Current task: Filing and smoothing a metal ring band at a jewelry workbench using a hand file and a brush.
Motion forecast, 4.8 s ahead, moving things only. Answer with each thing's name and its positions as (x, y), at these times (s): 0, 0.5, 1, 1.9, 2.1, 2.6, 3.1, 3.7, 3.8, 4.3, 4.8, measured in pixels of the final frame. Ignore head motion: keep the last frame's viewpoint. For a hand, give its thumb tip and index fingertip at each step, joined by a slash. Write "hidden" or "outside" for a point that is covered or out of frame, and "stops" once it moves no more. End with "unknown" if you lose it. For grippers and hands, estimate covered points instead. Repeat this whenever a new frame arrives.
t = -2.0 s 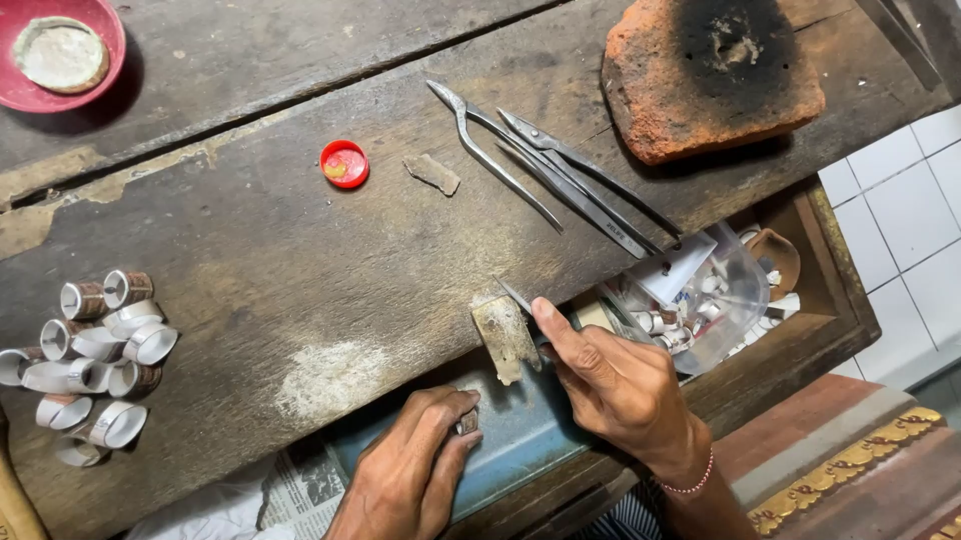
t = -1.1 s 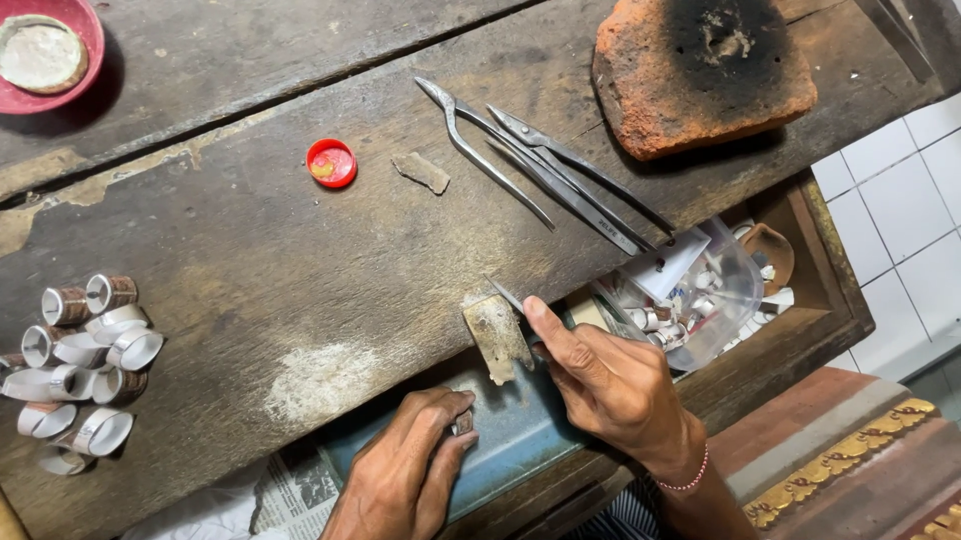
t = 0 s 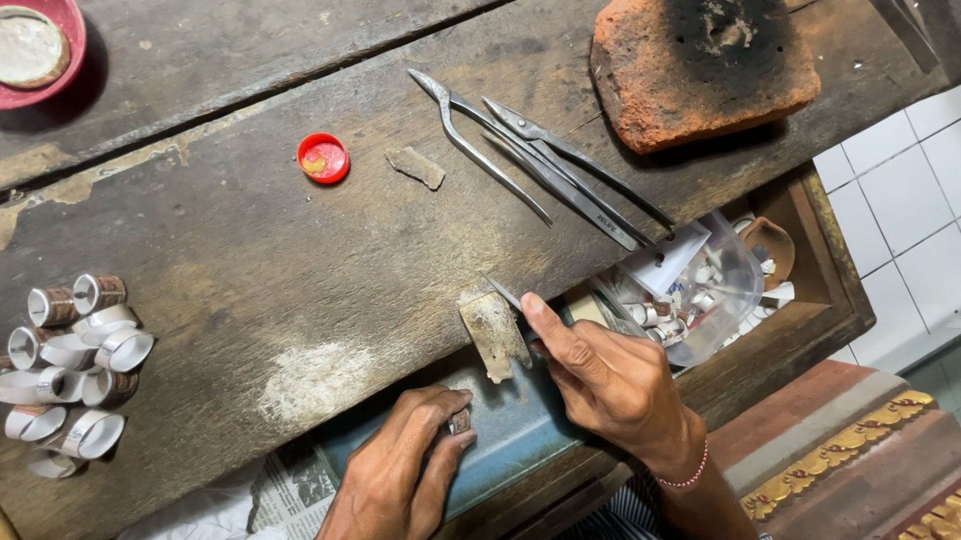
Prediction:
patterned metal ring band: (459, 422) (461, 422) (455, 423) (437, 409) (438, 411) (439, 406) (490, 392) (490, 385) (491, 385) (495, 396) (505, 395)
pointed metal hand file: (512, 300) (511, 298) (512, 297) (517, 281) (518, 281) (516, 283) stops
left hand: (468, 435)/(468, 404) (472, 441)/(469, 407) (468, 442)/(466, 406) (453, 435)/(452, 383) (450, 435)/(452, 381) (449, 434)/(450, 379) (505, 420)/(499, 380) (501, 409)/(500, 381) (498, 404)/(504, 390) (509, 418)/(498, 395) (516, 415)/(506, 388)

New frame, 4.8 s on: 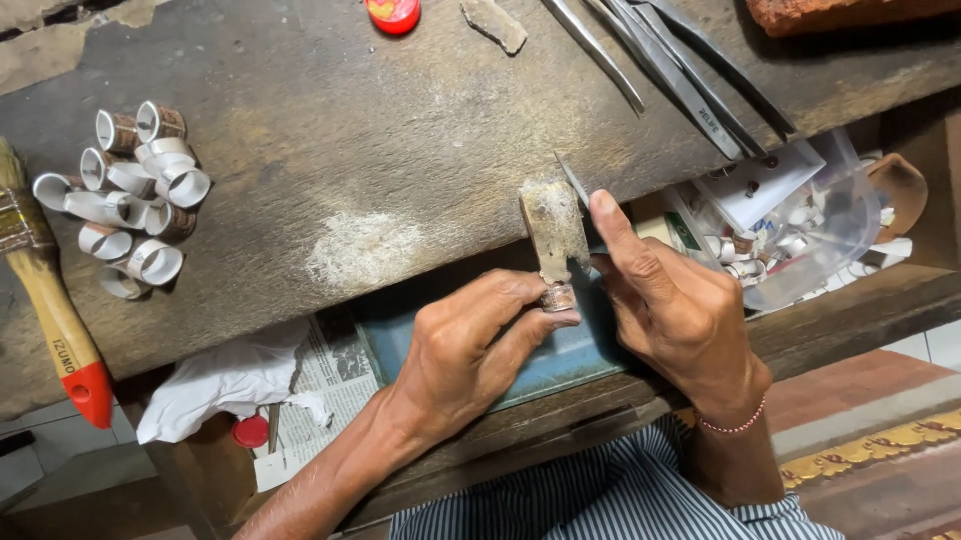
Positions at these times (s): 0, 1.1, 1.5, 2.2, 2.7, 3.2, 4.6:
pointed metal hand file: (578, 187) (633, 296) (571, 284) (584, 296) (575, 267) (566, 263) (571, 298)
left hand: (566, 321)/(559, 292) (549, 300)/(536, 281) (557, 310)/(539, 270) (564, 316)/(563, 283) (545, 301)/(551, 284) (546, 303)/(564, 291) (541, 303)/(554, 285)
right hand: (596, 250)/(605, 209) (653, 318)/(638, 292) (612, 307)/(607, 286) (614, 307)/(609, 289) (613, 304)/(615, 278) (626, 300)/(596, 280) (670, 327)/(608, 311)

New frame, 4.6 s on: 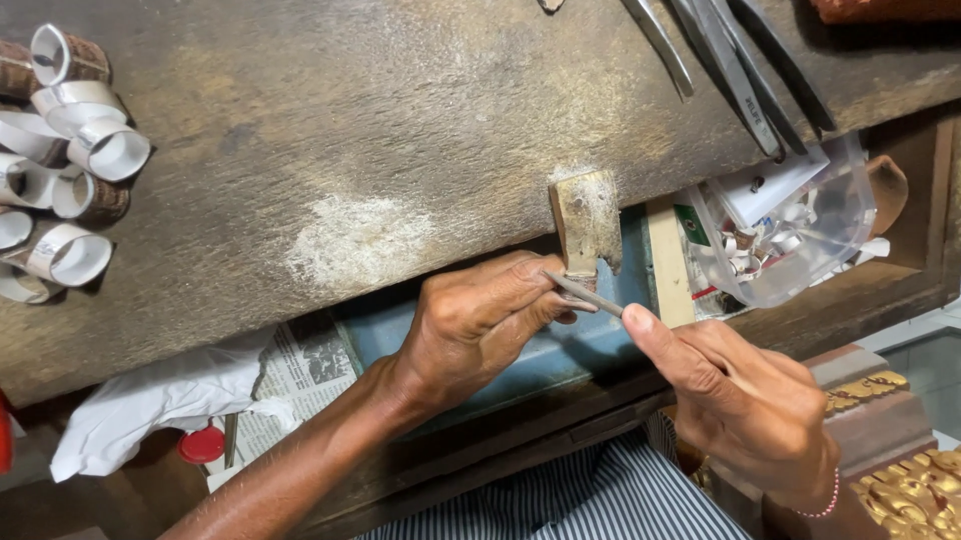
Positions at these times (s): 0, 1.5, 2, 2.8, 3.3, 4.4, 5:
pointed metal hand file: (593, 299) (581, 279) (576, 288) (567, 290) (605, 300) (579, 270) (577, 265)
left hand: (567, 306)/(582, 286) (566, 306)/(586, 295) (564, 309)/(582, 286) (558, 306)/(572, 304) (566, 304)/(568, 280) (569, 307)/(577, 300) (569, 304)/(576, 296)
right hand: (698, 332)/(642, 317) (650, 324)/(646, 303) (700, 325)/(626, 302) (699, 320)/(616, 302) (722, 324)/(660, 316) (657, 306)/(642, 290) (639, 315)/(643, 284)

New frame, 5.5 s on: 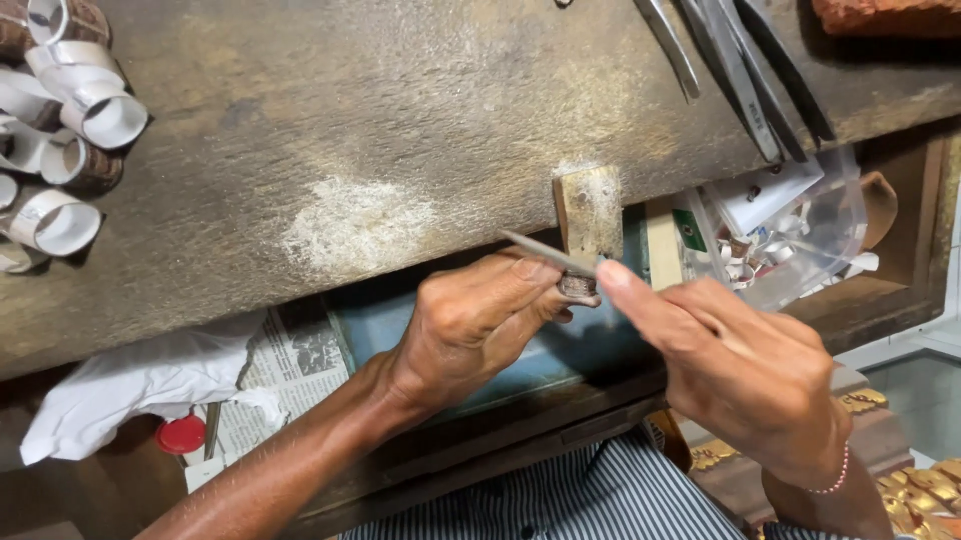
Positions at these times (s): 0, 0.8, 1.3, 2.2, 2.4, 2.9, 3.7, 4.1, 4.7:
pointed metal hand file: (560, 260) (602, 288) (597, 290) (585, 253) (599, 287) (600, 286) (559, 259) (598, 289) (578, 282)
left hand: (564, 300)/(566, 263) (566, 301)/(581, 289) (561, 299)/(574, 290) (572, 300)/(582, 283) (568, 297)/(576, 288) (571, 298)/(586, 287) (566, 301)/(574, 273) (575, 298)/(590, 290) (567, 297)/(585, 285)
right hand: (659, 296)/(615, 272) (737, 328)/(650, 303) (713, 326)/(647, 301) (684, 291)/(646, 277) (722, 320)/(648, 297) (725, 324)/(652, 299) (665, 298)/(604, 268) (710, 322)/(646, 294) (694, 318)/(628, 292)

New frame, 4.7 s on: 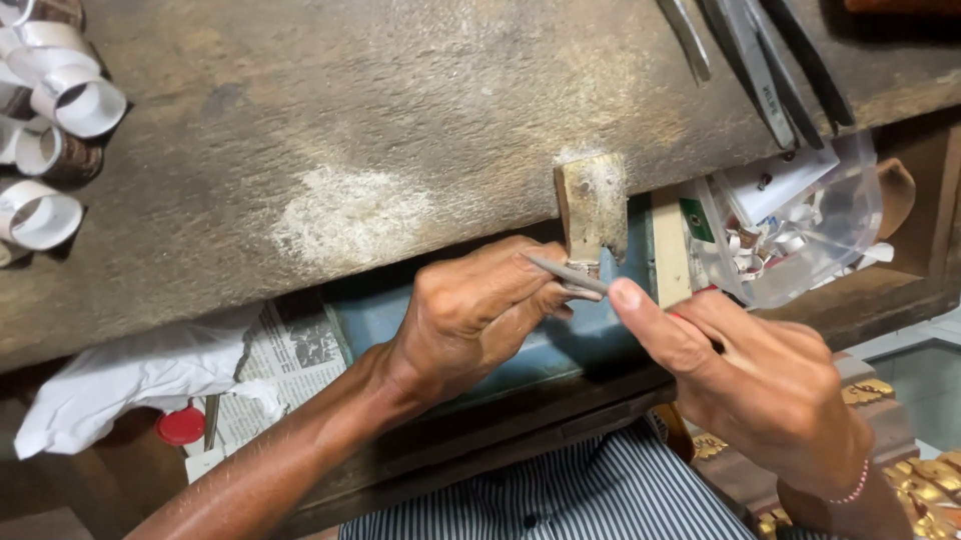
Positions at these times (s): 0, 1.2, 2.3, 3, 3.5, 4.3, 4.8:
pointed metal hand file: (577, 278) (565, 280) (560, 271) (555, 252) (547, 246) (596, 278) (600, 279)
left hand: (565, 293)/(584, 281) (568, 298)/(579, 286) (563, 292)/(566, 293) (564, 294)/(567, 259) (566, 291)/(569, 268) (575, 290)/(585, 278) (572, 286)/(584, 282)
right hand: (696, 316)/(628, 289) (692, 311)/(621, 286) (676, 305)/(613, 281) (676, 288)/(612, 262) (677, 281)/(604, 253) (703, 319)/(647, 290) (704, 320)/(652, 291)

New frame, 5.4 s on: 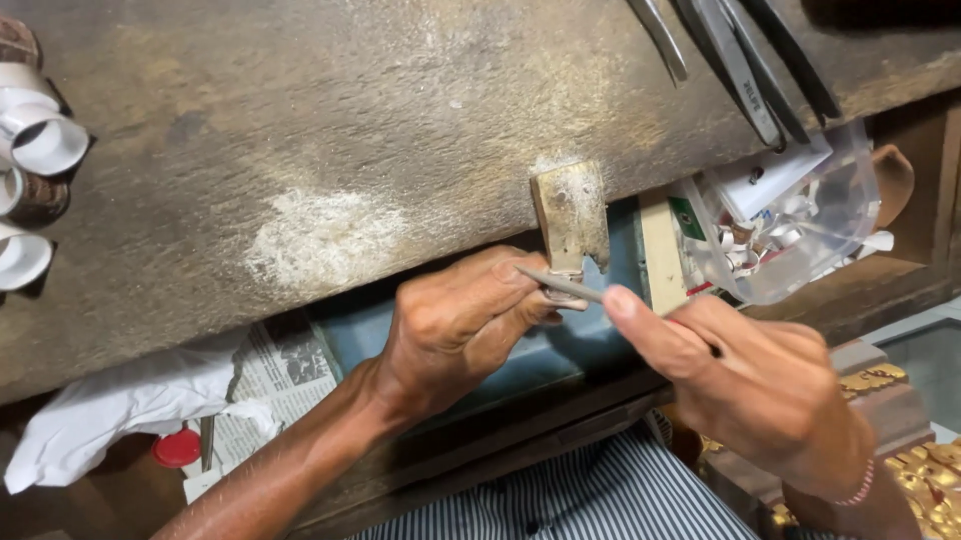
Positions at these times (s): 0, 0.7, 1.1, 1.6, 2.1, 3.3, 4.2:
pointed metal hand file: (569, 287) (525, 274) (550, 287) (551, 282) (551, 277) (551, 257) (538, 272)
right hand: (674, 321)/(619, 294) (636, 303)/(584, 287) (653, 319)/(605, 296) (669, 308)/(606, 286) (652, 310)/(603, 280) (678, 290)/(608, 269) (666, 295)/(594, 279)

